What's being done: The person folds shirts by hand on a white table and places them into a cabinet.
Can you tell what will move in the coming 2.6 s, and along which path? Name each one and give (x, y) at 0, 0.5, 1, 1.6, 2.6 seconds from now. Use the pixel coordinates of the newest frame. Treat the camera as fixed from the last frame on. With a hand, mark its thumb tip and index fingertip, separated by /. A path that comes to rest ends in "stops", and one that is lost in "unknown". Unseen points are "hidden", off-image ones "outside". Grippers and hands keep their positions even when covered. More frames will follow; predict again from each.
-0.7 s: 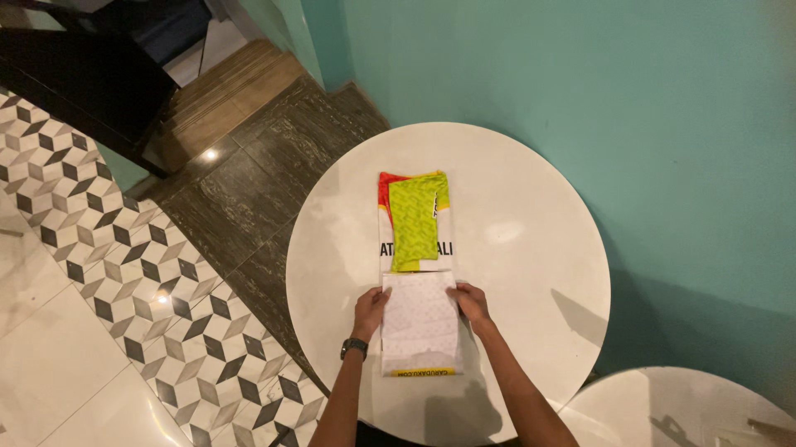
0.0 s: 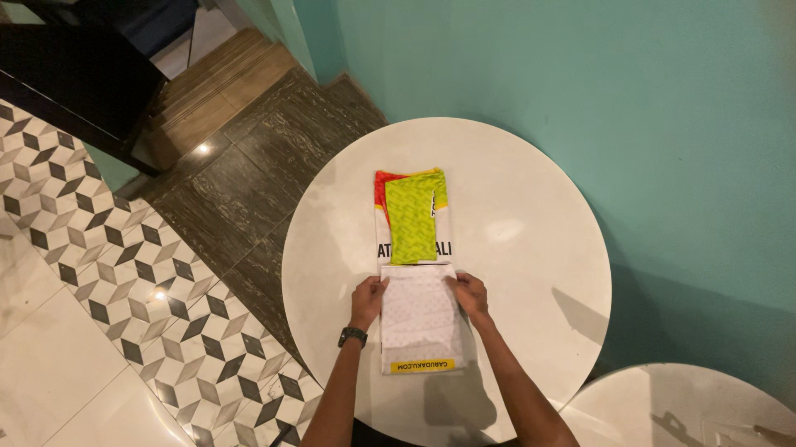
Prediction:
left hand: (387, 281)/(382, 283) (386, 286)/(380, 286) (386, 337)/(380, 329) (389, 364)/(383, 354) (398, 373)/(402, 357)
right hand: (448, 280)/(453, 282) (447, 282)/(453, 282) (457, 328)/(463, 319) (458, 356)/(466, 340) (459, 368)/(444, 350)

